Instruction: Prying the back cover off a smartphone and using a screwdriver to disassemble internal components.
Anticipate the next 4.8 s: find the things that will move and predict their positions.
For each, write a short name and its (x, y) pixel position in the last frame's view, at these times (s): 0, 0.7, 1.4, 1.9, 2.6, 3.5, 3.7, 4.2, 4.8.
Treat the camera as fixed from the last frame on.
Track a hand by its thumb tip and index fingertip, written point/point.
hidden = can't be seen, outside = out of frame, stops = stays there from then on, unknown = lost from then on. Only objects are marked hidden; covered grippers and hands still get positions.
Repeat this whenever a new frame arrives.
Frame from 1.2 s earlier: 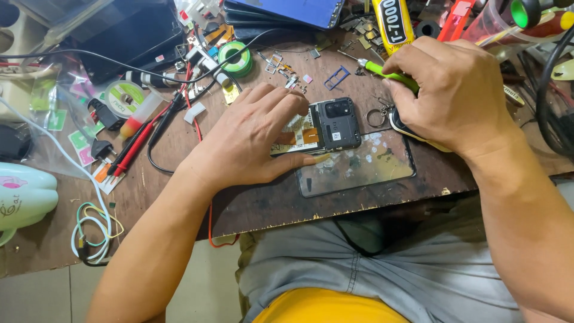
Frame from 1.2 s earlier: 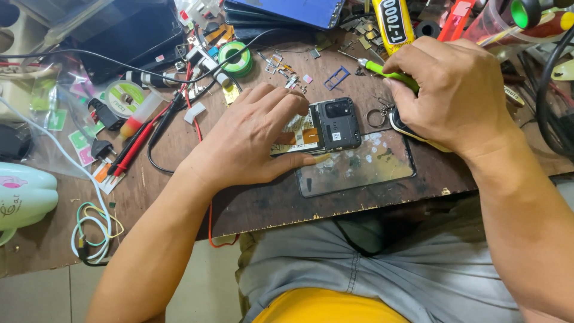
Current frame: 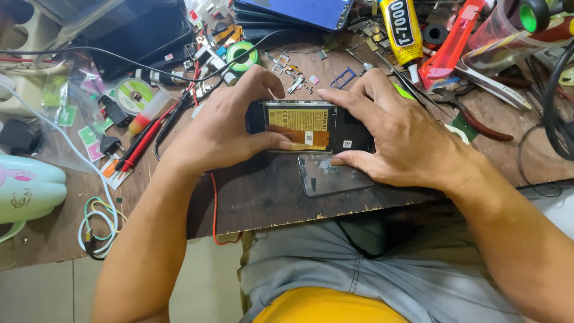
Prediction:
black smartphone with exposed battery: (310, 127) (319, 94) (308, 115) (312, 105) (305, 109) (316, 138) stops
lime green and black screwdriver: (400, 89) (400, 89) (400, 89) (400, 89) (400, 89) (391, 75) (394, 70) (446, 48) (404, 62)
left hand: (290, 143)/(279, 96) (295, 97)/(280, 56) (307, 125)/(311, 66) (319, 142)/(311, 63) (314, 139)/(308, 73) (323, 174)/(330, 109) (325, 172)/(329, 110) stops
right hand: (333, 166)/(321, 90) (331, 127)/(339, 93) (331, 122)/(339, 96) (334, 120)/(344, 95) (400, 80)/(400, 63) (389, 75)/(402, 74) (396, 73)/(404, 68) (418, 52)/(442, 39) (380, 66)/(427, 31)

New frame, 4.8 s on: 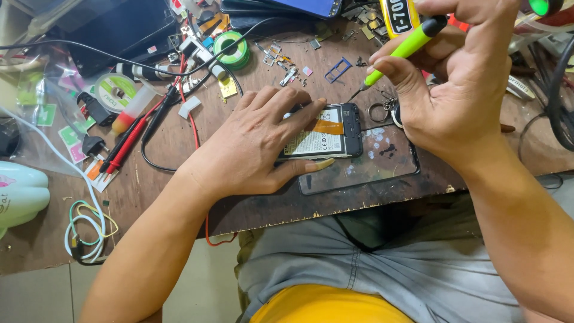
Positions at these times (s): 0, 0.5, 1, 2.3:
lime green and black screwdriver: (403, 50) (394, 57) (372, 46) (379, 48)
right hand: (376, 54)/(427, 15) (364, 62)/(409, 24) (329, 45)/(344, 15) (351, 62)/(349, 16)

